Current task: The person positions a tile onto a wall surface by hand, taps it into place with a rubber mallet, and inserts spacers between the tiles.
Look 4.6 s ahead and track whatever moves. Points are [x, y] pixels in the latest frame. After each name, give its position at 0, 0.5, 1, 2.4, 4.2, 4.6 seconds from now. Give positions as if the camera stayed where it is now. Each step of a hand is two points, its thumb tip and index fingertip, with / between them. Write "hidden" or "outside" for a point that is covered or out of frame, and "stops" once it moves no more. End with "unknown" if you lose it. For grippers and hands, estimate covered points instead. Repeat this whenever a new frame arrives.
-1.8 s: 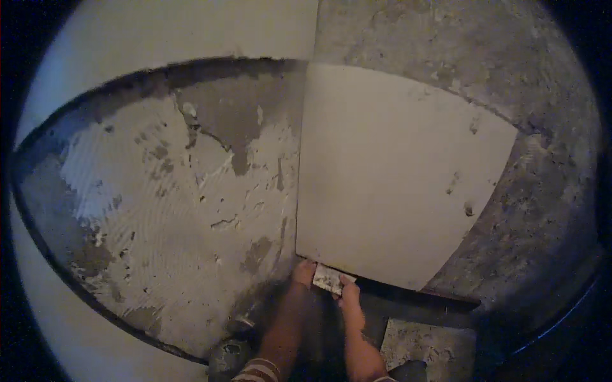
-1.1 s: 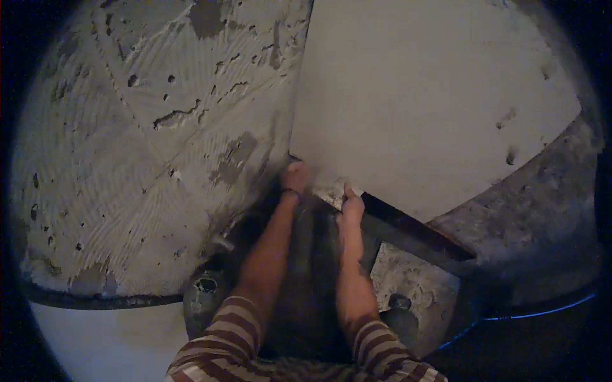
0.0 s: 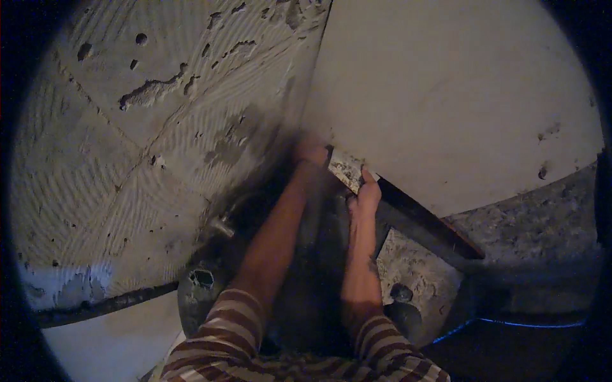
mortar-stained wide metal putty knife: [347, 170] [355, 164] [347, 166] [381, 264] [388, 239] [394, 214]
left hand: [325, 145]/[318, 142] [327, 155]/[324, 152] [326, 143]/[322, 144] [366, 255]/[372, 246] [398, 222]/[401, 221] [402, 196]/[400, 195]
right hand: [365, 164]/[359, 162] [364, 165]/[364, 163] [363, 160]/[359, 158] [389, 271]/[391, 267] [426, 246]/[427, 248] [423, 220]/[415, 223]

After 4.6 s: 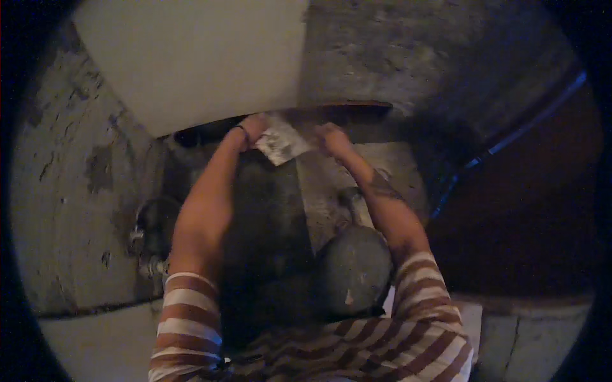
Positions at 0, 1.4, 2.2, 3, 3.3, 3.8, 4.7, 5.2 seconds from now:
mortar-stained wide metal putty knife: [280, 141] [293, 135] [285, 137] [295, 132] [293, 132] [304, 129] [310, 141] [303, 129]
small dark spacer wedge: hidden [321, 131] [311, 125] [323, 123] [339, 121] [327, 115] hidden hidden
left hand: [272, 123]/[274, 123] [279, 124]/[276, 124] [277, 130]/[277, 128] [278, 118]/[287, 115] [281, 131]/[280, 126] [286, 123]/[291, 119] [290, 147]/[289, 140] [291, 124]/[295, 118]
right hand: [313, 126]/[312, 135] [309, 133]/[316, 132] [299, 128]/[309, 126] [311, 121]/[319, 122] [327, 119]/[332, 123] [328, 116]/[326, 116] [329, 119]/[329, 120] [335, 122]/[334, 121]

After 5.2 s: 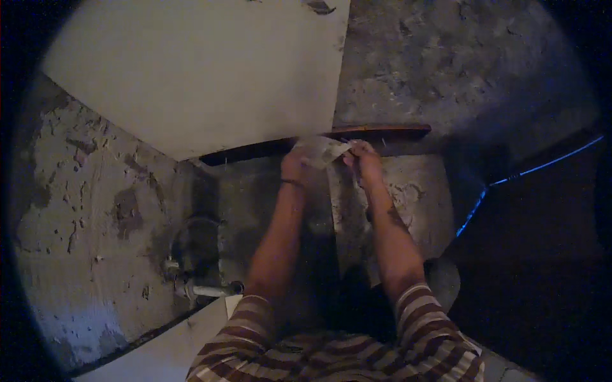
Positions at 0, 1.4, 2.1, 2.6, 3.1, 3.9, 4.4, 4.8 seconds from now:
mortar-stained wide metal putty knife: [323, 152] [327, 155] [324, 157] [323, 158] [310, 160] [317, 160] [318, 163] [324, 161]
right hand: [354, 143]/[354, 143] [342, 143]/[337, 140] [338, 143]/[335, 141] [335, 146]/[332, 140] [329, 141]/[328, 139] stops

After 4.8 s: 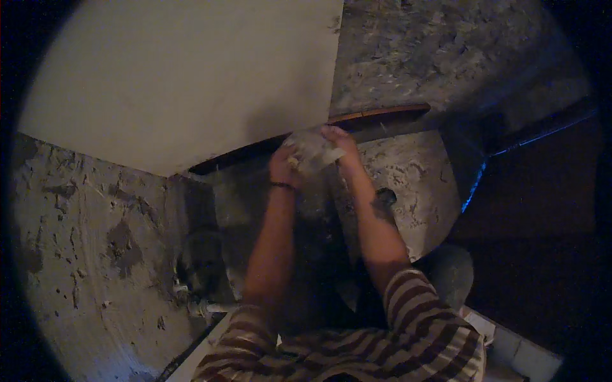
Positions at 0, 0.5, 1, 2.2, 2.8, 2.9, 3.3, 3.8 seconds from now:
mortar-stained wide metal putty knife: [314, 152] [296, 158] [302, 181] [228, 176] [232, 212] [238, 205] [231, 203] [242, 180]
left hand: [287, 145]/[293, 137] [285, 145]/[293, 137] [298, 177]/[305, 170] [230, 170]/[226, 164] [229, 202]/[227, 195] [230, 197]/[228, 190] [219, 207]/[215, 193] [228, 190]/[221, 183]
right hand: [315, 131]/[313, 130] [314, 135]/[308, 132] [344, 126]/[347, 123] [263, 116]/[262, 101] [332, 195]/[330, 190] [326, 195]/[325, 191] [307, 214]/[305, 209] [281, 160]/[271, 157]

